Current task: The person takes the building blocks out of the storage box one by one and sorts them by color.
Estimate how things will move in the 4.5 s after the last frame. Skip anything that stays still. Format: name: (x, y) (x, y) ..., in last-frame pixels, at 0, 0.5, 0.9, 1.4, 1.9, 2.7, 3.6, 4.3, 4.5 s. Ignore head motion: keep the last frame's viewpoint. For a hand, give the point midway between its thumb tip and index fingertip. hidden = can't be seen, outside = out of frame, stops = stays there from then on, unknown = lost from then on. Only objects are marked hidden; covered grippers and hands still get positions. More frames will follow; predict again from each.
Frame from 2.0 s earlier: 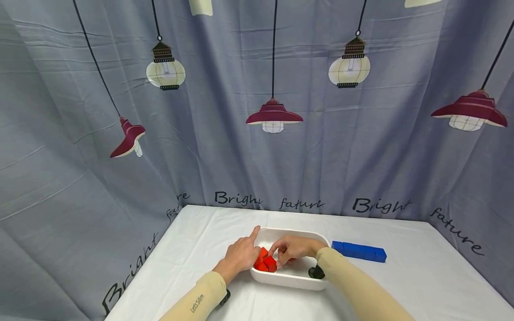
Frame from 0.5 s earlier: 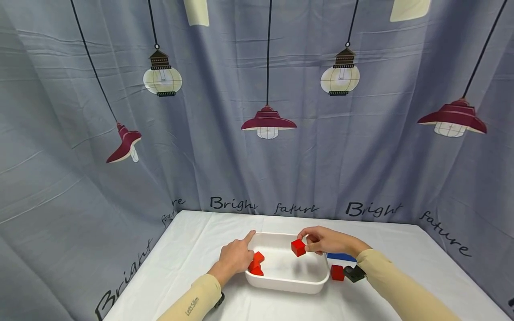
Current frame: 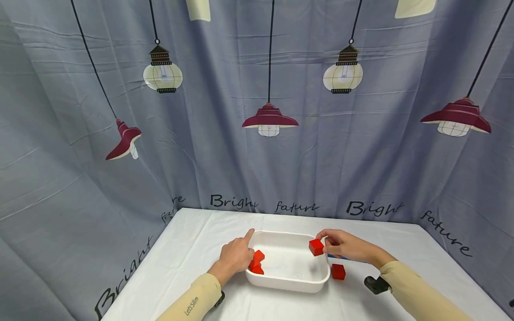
red cube block: (316, 247) (331, 249) (342, 253) (350, 260) (351, 269) stops
right hand: (326, 247) (340, 249) (351, 252) (359, 261) (361, 271) (358, 274) (349, 257) (321, 250) (312, 251)

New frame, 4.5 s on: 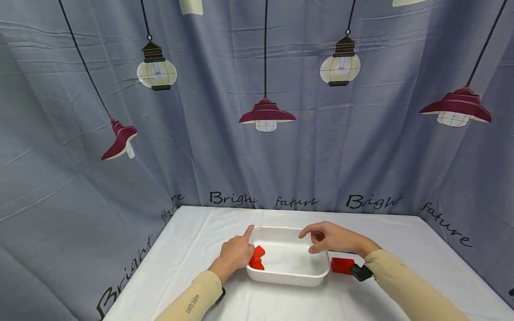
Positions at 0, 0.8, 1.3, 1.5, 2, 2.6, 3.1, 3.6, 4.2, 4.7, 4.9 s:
red cube block: (258, 266) (258, 266) (258, 266) (258, 266) (258, 266) (258, 265) (267, 263) (277, 255) (294, 247) (310, 244) (317, 244)
right hand: (311, 246) (279, 249) (269, 257) (267, 261) (266, 267) (267, 268) (273, 263) (282, 254) (299, 246) (315, 243) (322, 243)

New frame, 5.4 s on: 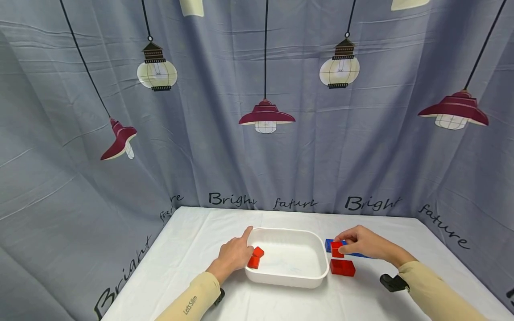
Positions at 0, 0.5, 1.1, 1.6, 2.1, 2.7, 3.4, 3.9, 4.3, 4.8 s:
red cube block: (337, 250) (355, 255) (362, 264) (359, 268) stops
right hand: (342, 247) (360, 252) (368, 263) (365, 267) (364, 267) (349, 253) (320, 243) (301, 241) (287, 241) (275, 245)

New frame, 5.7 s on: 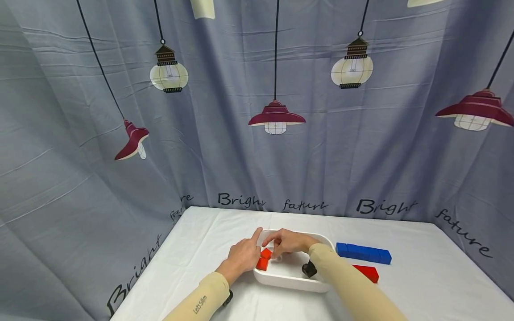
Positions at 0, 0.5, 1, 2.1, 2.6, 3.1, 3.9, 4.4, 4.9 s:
small orange-red block: (267, 254) (267, 254) (268, 256) (296, 249) (320, 249) (340, 251) (367, 258) (380, 266) (385, 272)
right hand: (274, 254) (276, 257) (278, 259) (304, 251) (327, 252) (347, 253) (374, 260) (387, 268) (394, 275)

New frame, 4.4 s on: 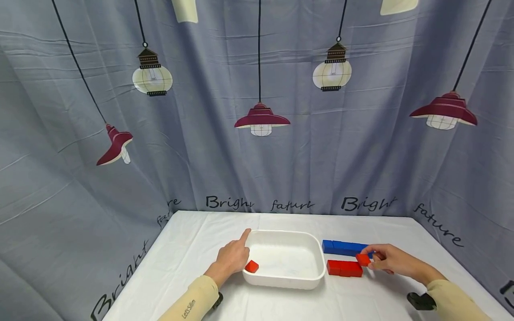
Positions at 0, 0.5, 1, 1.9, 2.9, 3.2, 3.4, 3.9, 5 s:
small orange-red block: (363, 259) (369, 265) (366, 269) stops
right hand: (370, 261) (377, 268) (374, 272) (367, 266) (330, 243) (316, 242) (305, 242) (282, 248) (262, 262)

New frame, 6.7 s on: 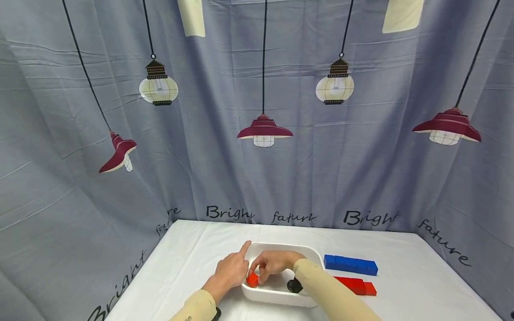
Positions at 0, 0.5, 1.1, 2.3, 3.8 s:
small orange-red block: (253, 280) (259, 270) (272, 262) (313, 257) (364, 270)
right hand: (262, 280) (269, 272) (281, 264) (321, 258) (371, 271)

